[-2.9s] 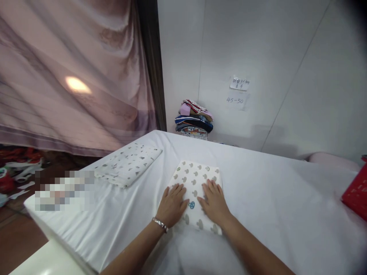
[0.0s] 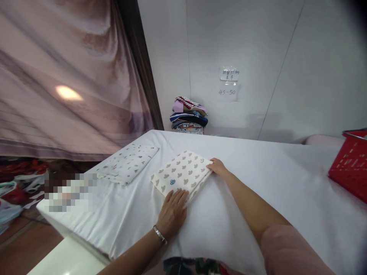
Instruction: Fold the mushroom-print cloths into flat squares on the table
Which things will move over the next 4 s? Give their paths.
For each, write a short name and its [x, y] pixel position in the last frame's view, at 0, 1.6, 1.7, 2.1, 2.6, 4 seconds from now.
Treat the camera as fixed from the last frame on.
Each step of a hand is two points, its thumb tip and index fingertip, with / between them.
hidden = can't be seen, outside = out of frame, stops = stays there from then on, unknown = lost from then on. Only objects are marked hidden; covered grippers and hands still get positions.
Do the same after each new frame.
white mushroom-print cloth: [182, 176] [209, 192] [210, 193] stops
left hand: [181, 209]/[189, 193] [180, 176]/[181, 178] unknown
right hand: [208, 166]/[209, 162] [217, 155]/[217, 154] [217, 158]/[215, 155] [213, 164]/[207, 160] [212, 163]/[210, 165] [210, 160]/[208, 156]

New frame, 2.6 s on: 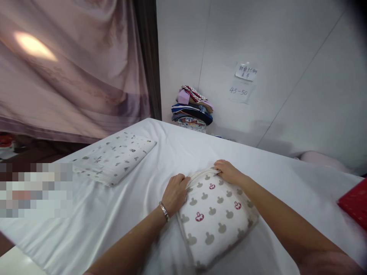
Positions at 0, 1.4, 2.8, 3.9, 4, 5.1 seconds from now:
white mushroom-print cloth: [216, 214] [215, 213] [207, 211] [210, 210] [210, 210] [222, 206]
left hand: [186, 187]/[192, 181] [185, 181]/[186, 181] [180, 178]/[182, 182] [193, 185]/[191, 179] [194, 175]/[190, 181] [198, 191]/[193, 194]
right hand: [219, 172]/[216, 173] [216, 168]/[214, 162] [204, 179]/[204, 166] [218, 187]/[217, 174] [237, 198]/[239, 184] [222, 193]/[222, 178]

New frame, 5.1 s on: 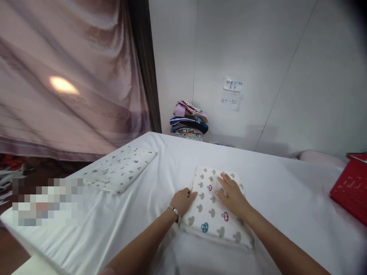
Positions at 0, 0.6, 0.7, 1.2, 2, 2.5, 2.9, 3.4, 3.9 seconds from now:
white mushroom-print cloth: [218, 205] [215, 203] [216, 205] [215, 205] [226, 212] [227, 211] [223, 210] stops
left hand: [196, 192]/[192, 197] [195, 197]/[192, 197] [195, 197]/[192, 197] [195, 195]/[191, 194] [206, 213]/[197, 200] [207, 210]/[196, 202] [208, 213]/[204, 205] [206, 211]/[202, 206] [204, 209]/[200, 201]
right hand: [217, 192]/[217, 179] [195, 177]/[197, 171] [195, 175]/[197, 171] [207, 184]/[209, 172] [250, 210]/[249, 197] [251, 213]/[250, 201] [225, 230]/[220, 206] [213, 262]/[204, 229] [245, 206]/[248, 193]

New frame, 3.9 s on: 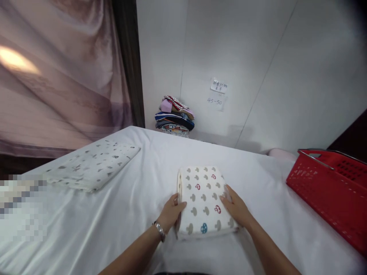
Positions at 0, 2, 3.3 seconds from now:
white mushroom-print cloth: [204, 200] [210, 201] [218, 213]
left hand: [188, 200]/[184, 194] [166, 185]/[171, 183] [187, 204]/[187, 195]
right hand: [225, 195]/[227, 184] [246, 181]/[240, 174] [226, 187]/[222, 181]

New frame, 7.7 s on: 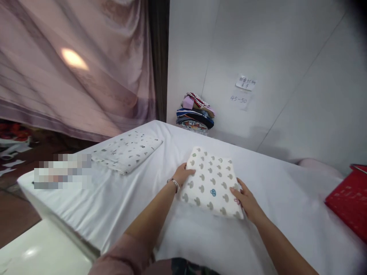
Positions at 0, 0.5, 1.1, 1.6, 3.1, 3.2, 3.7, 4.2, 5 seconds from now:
white mushroom-print cloth: [211, 182] [209, 183] [211, 183] [212, 184] [199, 195] [198, 195] [196, 196] [207, 176] [209, 174]
left hand: [195, 173]/[192, 167] [215, 194]/[214, 182] [227, 198]/[229, 193] [228, 218]/[233, 196] [182, 223]/[207, 222] [180, 222]/[204, 222] [181, 222]/[195, 223] [176, 173]/[190, 173] [231, 187]/[226, 186]
right hand: [233, 188]/[238, 179] [237, 193]/[234, 188] [238, 196]/[229, 192] [236, 201]/[229, 196] [240, 192]/[239, 186] [236, 190]/[235, 185] [222, 188]/[222, 185] [228, 188]/[227, 192] [234, 190]/[234, 195]

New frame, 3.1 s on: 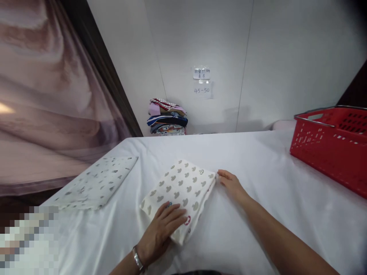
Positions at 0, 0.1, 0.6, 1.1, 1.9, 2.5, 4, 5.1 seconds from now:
white mushroom-print cloth: [180, 196] [179, 196] [179, 198] [186, 175] [185, 172] stops
left hand: [167, 231]/[189, 219] [165, 230]/[187, 220] [168, 230]/[181, 224] [155, 184]/[169, 179] [208, 176]/[205, 176] [207, 175]/[205, 178] [202, 173]/[204, 169] [203, 175]/[202, 176]
right hand: [219, 176]/[218, 170] [215, 176]/[214, 171] [202, 179]/[203, 176] [206, 177]/[208, 181] [213, 177]/[215, 181] [214, 180]/[214, 181] [211, 183]/[214, 183] [209, 181]/[206, 183]

